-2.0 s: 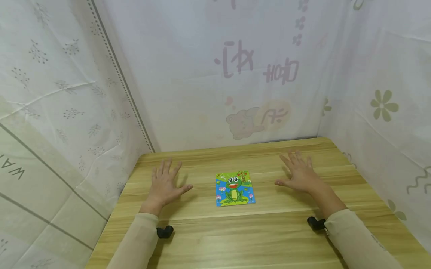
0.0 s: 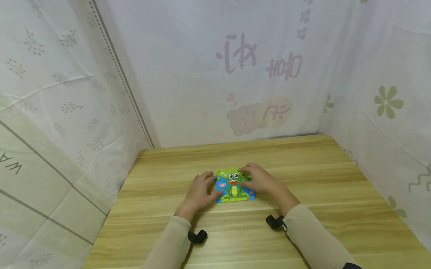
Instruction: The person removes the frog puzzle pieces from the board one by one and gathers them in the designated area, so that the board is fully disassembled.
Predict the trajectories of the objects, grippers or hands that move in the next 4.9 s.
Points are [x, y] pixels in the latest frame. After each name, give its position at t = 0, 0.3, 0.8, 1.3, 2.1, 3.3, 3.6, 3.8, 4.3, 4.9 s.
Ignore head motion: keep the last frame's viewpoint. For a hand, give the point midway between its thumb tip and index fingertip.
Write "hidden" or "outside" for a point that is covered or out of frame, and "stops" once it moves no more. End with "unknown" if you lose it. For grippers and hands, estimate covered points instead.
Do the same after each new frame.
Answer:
right hand: [235, 179] [229, 178] [223, 178] [220, 177] [221, 178] [220, 174] stops

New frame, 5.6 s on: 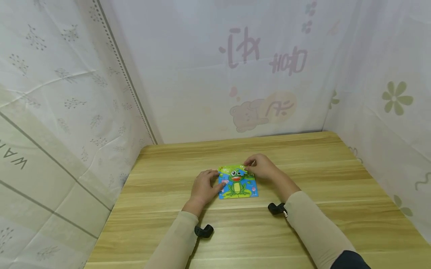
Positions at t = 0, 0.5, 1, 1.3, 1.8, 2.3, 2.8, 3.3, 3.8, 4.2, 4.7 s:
green and blue corner puzzle piece: [242, 170] [252, 169] [258, 168] [261, 169] [263, 170] [264, 171] [263, 171] [262, 173] [262, 173] hidden hidden
right hand: [240, 169] [251, 166] [258, 166] [261, 167] [263, 167] [263, 167] [263, 166] [260, 165] [249, 166] [236, 170] [231, 173]

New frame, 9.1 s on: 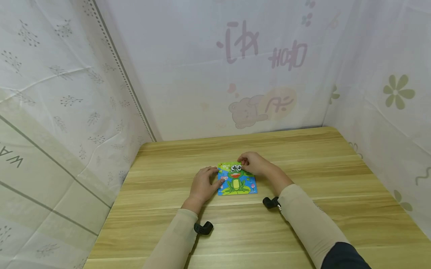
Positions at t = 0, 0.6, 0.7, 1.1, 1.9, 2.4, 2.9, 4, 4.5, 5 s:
frog eyes puzzle piece: [236, 167] [242, 167] [245, 167] [256, 165] [276, 160] [279, 164] [278, 166] [278, 166] [282, 166] [282, 166]
right hand: [236, 165] [243, 166] [246, 166] [257, 164] [277, 160] [281, 164] [280, 165] [281, 166] [279, 163] [265, 165]

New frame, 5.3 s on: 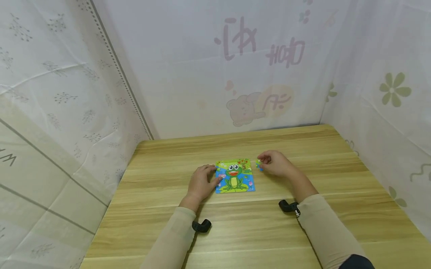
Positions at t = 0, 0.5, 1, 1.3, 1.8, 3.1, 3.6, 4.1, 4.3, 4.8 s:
green corner puzzle piece with cattails: [244, 164] [244, 164] [244, 164] [244, 165] [243, 164] [245, 163] [248, 163] [258, 161] [265, 159] [283, 156]
right hand: [255, 164] [245, 165] [241, 167] [242, 167] [241, 166] [242, 165] [247, 164] [256, 162] [264, 160] [283, 157]

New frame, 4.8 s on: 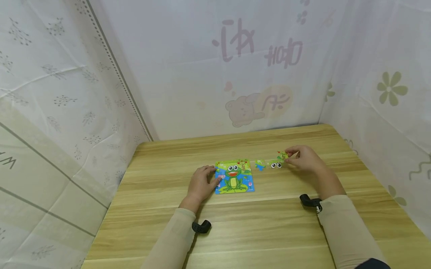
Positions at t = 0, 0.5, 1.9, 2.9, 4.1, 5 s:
green corner puzzle piece with cattails: [282, 156] [290, 161] stops
right hand: [282, 157] [290, 163] [291, 164] [289, 161] [246, 166] [226, 175]

